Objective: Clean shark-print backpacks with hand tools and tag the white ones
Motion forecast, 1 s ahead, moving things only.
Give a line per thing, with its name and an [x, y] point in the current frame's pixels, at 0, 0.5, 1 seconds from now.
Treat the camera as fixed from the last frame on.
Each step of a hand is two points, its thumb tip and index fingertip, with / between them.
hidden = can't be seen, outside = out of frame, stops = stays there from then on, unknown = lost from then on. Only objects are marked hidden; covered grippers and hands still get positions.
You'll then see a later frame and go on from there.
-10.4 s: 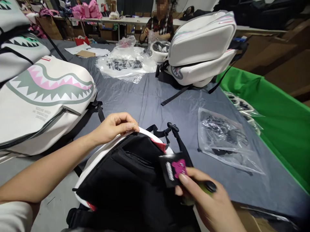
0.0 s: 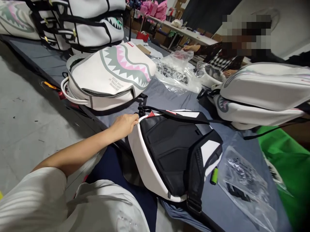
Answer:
white shark-print backpack: [174, 155] [167, 151] [167, 147]
small thread snips: hidden [155, 135] [146, 130]

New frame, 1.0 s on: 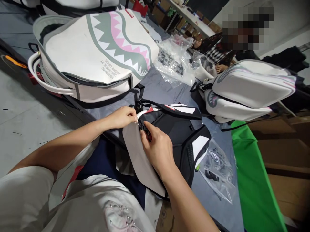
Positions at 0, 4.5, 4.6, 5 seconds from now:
white shark-print backpack: [167, 148] [202, 90] stops
white shark-print backpack: [97, 58] hidden [196, 209] [171, 164]
green lighter: [198, 168] hidden hidden [180, 157]

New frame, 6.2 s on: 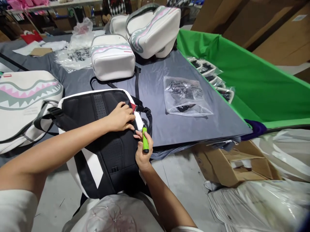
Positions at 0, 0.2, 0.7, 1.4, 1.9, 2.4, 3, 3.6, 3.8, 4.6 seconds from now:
white shark-print backpack: [107, 142] [103, 140] [105, 139] [99, 136] [100, 134] [101, 133] [102, 137] [115, 184] [120, 174] [121, 160]
green lighter: [145, 139] [143, 140] [150, 134] [148, 126] [148, 125] [148, 124] [148, 125] [155, 161] [145, 164] [136, 145]
left hand: [134, 129]/[132, 122] [137, 129]/[131, 122] [127, 117]/[121, 104] [133, 129]/[129, 126] [133, 129]/[128, 125] [133, 129]/[128, 125] [127, 127]/[125, 121] [126, 165]/[116, 156] [112, 141]/[116, 129] [119, 134]/[126, 109]
right hand: [139, 143]/[145, 132] [136, 143]/[141, 134] [143, 132]/[145, 128] [136, 124]/[137, 126] [136, 123]/[136, 127] [135, 123]/[136, 126] [135, 123]/[136, 127] [136, 152]/[134, 139] [131, 151]/[124, 143] [126, 143]/[126, 140]

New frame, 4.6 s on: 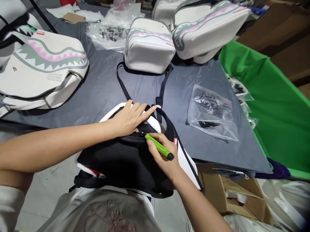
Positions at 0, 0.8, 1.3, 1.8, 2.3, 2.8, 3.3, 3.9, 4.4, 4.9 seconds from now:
white shark-print backpack: [136, 155] [127, 149] [125, 147] [125, 146] [125, 147] [130, 152] [139, 156] [138, 152] [133, 151] [129, 151]
green lighter: [158, 146] [148, 135] [149, 135] [148, 135] [146, 136] [136, 136] [136, 135] [127, 129] stops
left hand: [139, 128]/[156, 106] [139, 122]/[153, 104] [139, 121]/[153, 104] [140, 121]/[153, 104] [140, 121]/[152, 105] [121, 129]/[140, 100] [117, 121]/[134, 100] [112, 119]/[130, 98] stops
right hand: [147, 141]/[147, 137] [141, 136]/[138, 132] [141, 136]/[136, 132] [141, 136]/[136, 132] [140, 136]/[136, 131] [132, 135]/[128, 129] [130, 133]/[128, 128] [122, 129]/[119, 125] stops

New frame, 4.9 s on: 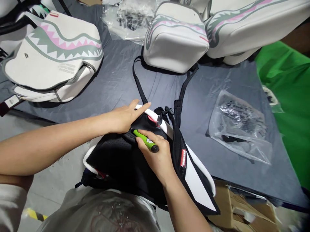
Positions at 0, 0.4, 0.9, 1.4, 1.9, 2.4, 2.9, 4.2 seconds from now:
white shark-print backpack: [145, 164] [147, 162] [135, 156] [144, 156] [139, 157] [145, 168] [136, 164] [235, 182]
green lighter: [145, 140] [143, 138] [287, 177] [225, 139] [244, 149] [180, 140] [142, 137] [241, 231]
black tag with pink bear: hidden hidden hidden hidden [236, 141] [156, 132] [134, 135] hidden
left hand: [126, 122]/[150, 104] [126, 122]/[149, 104] [128, 120]/[146, 104] [128, 120]/[148, 104] [128, 121]/[147, 103] [136, 124]/[143, 98] [121, 139]/[119, 118] unknown
right hand: [137, 138]/[134, 132] [135, 137]/[133, 131] [267, 157]/[266, 149] [230, 139]/[227, 139] [245, 151]/[237, 147] [169, 136]/[164, 137] [147, 140]/[141, 142] outside/[174, 174]

